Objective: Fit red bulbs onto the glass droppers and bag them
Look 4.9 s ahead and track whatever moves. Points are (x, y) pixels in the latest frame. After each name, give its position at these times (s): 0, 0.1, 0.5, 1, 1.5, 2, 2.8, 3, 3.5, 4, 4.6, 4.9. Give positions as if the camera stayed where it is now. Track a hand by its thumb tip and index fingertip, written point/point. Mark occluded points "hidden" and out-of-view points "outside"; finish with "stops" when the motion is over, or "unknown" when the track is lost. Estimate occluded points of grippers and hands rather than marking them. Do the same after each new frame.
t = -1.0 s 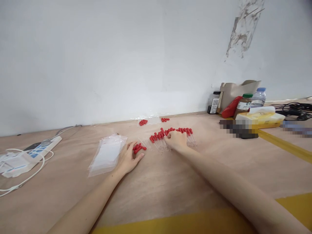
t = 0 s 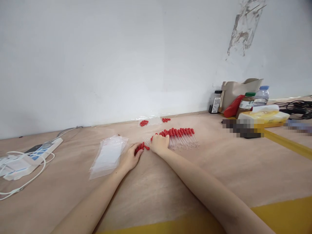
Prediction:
red rubber bulb: hidden hidden (140, 150) (137, 151) (155, 162) (155, 157) (156, 164) (154, 163) (156, 160) (165, 135) hidden hidden
clear glass dropper tube: hidden hidden (149, 144) (166, 136) (171, 149) (166, 157) (164, 162) (163, 161) (163, 160) (167, 142) hidden hidden
left hand: (142, 149)/(142, 144) (142, 149)/(143, 145) (147, 151)/(146, 147) (142, 147)/(144, 146) (156, 166)/(159, 159) (157, 158)/(157, 159) (159, 164)/(160, 166) (159, 164)/(159, 166) (158, 162)/(159, 159) (140, 152)/(140, 149) stops
right hand: (150, 142)/(154, 142) (149, 143)/(153, 142) (148, 143)/(152, 143) (168, 138)/(167, 138) (178, 152)/(173, 152) (172, 158)/(170, 159) (169, 160)/(168, 163) (167, 161)/(168, 164) (167, 161)/(167, 162) (166, 139)/(167, 144) (160, 139)/(164, 142) (154, 142)/(156, 145)

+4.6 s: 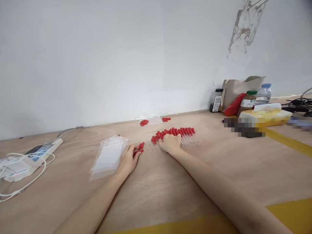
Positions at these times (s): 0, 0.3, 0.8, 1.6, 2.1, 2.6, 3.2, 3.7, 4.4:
red rubber bulb: (138, 151) (137, 151) (138, 150) (153, 159) (153, 161) (156, 163) (155, 165) (155, 166) (170, 137)
clear glass dropper tube: hidden hidden (153, 146) (165, 164) (165, 160) (164, 162) (163, 163) (163, 165) (175, 143)
left hand: (140, 151)/(140, 150) (140, 150)/(141, 151) (141, 151)/(141, 151) (154, 160)/(158, 160) (157, 162)/(157, 162) (157, 163)/(160, 164) (158, 164)/(159, 166) (160, 166)/(160, 168) (141, 149)/(140, 144)
right hand: (161, 139)/(165, 142) (155, 142)/(157, 145) (154, 143)/(157, 145) (172, 168)/(173, 161) (170, 159)/(172, 161) (169, 161)/(170, 164) (169, 161)/(170, 164) (165, 163)/(169, 167) (177, 145)/(177, 148)

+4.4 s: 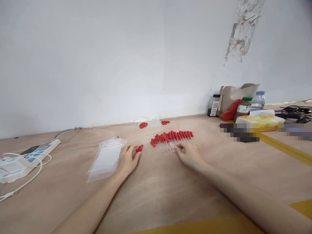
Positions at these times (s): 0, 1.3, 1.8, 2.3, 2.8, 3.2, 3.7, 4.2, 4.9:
red rubber bulb: (138, 150) (142, 149) (142, 147) (142, 148) (153, 158) (156, 159) (153, 161) (156, 167) (156, 168)
clear glass dropper tube: hidden hidden (150, 145) (173, 143) (167, 155) (164, 159) (161, 163) (163, 166) (161, 168)
left hand: (139, 152)/(139, 147) (143, 149)/(146, 146) (144, 148)/(147, 146) (145, 149)/(144, 149) (150, 158)/(151, 158) (154, 161)/(158, 161) (154, 162)/(157, 164) (157, 168)/(159, 170) (156, 170)/(160, 169)
right hand: (176, 148)/(176, 152) (148, 146)/(151, 146) (150, 145)/(154, 146) (179, 150)/(174, 147) (175, 157)/(174, 159) (171, 161)/(169, 162) (168, 165)/(166, 168) (169, 164)/(168, 167) (165, 167)/(167, 172)

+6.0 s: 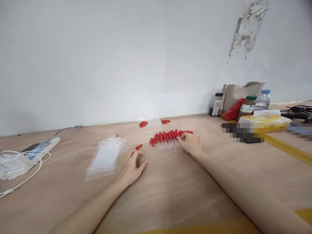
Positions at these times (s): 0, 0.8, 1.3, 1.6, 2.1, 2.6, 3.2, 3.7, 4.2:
red rubber bulb: (139, 147) (135, 144) (136, 143) (154, 157) (158, 157) (160, 161) (160, 161) (188, 133) (184, 135)
clear glass dropper tube: (148, 146) (145, 143) (154, 133) (172, 152) (166, 157) (167, 160) (166, 160) (189, 141) (185, 143)
left hand: (145, 161)/(143, 156) (137, 145)/(137, 146) (138, 144)/(140, 142) (159, 157)/(158, 156) (161, 158)/(162, 157) (162, 161)/(162, 163) (161, 161)/(162, 158) (146, 153)/(141, 145) (147, 153)/(142, 145)
right hand: (179, 137)/(181, 141) (146, 141)/(148, 139) (156, 137)/(157, 137) (178, 152)/(174, 152) (174, 159)/(171, 159) (172, 159)/(168, 160) (171, 161)/(171, 164) (187, 135)/(189, 140) (182, 136)/(186, 141)

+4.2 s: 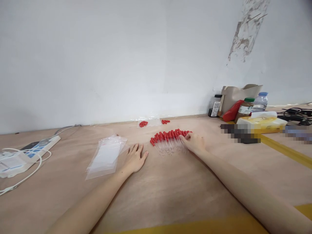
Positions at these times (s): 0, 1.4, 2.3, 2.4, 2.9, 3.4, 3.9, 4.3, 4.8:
clear zip bag: (105, 158) (106, 155) (164, 177) (163, 177) (165, 177) (167, 173) (168, 172) (169, 174) (170, 174)
glass dropper with red bulb: hidden hidden hidden hidden hidden (184, 130) (191, 127) (192, 151) (179, 165)
left hand: (147, 152)/(142, 145) (113, 150)/(113, 145) (152, 197)/(157, 171) unknown
right hand: (182, 136)/(186, 141) (184, 169)/(176, 160) (184, 175)/(179, 175) (184, 182)/(176, 179) (185, 190)/(176, 185) (180, 130)/(180, 129) (188, 125)/(187, 125) (195, 144)/(198, 145) (184, 165)/(183, 162)

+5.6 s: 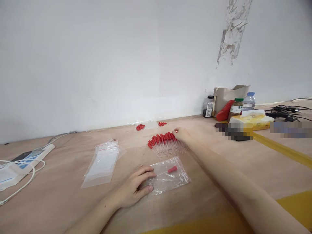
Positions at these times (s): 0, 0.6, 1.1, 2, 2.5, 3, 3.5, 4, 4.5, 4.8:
glass dropper with red bulb: (176, 132) (192, 139) (189, 155) (172, 169) stops
glass dropper with red bulb: hidden hidden hidden hidden (174, 132) (192, 138) (187, 154) (175, 164) (171, 166) (171, 166)
left hand: (152, 188)/(157, 176) (151, 185)/(158, 177) (151, 185)/(157, 177) (150, 185)/(158, 177) (151, 185)/(159, 177) (152, 185)/(159, 176) (152, 184)/(155, 178) (151, 184)/(156, 169) (152, 185)/(159, 173) (151, 184)/(159, 176)
right hand: (173, 132)/(173, 133) (194, 130)/(194, 134) (193, 148)/(194, 150) (184, 148)/(182, 148) (171, 134)/(172, 135) (193, 131)/(192, 131) (189, 149)/(191, 149) (179, 161)/(177, 161) (175, 160)/(174, 163) (179, 144)/(178, 145)

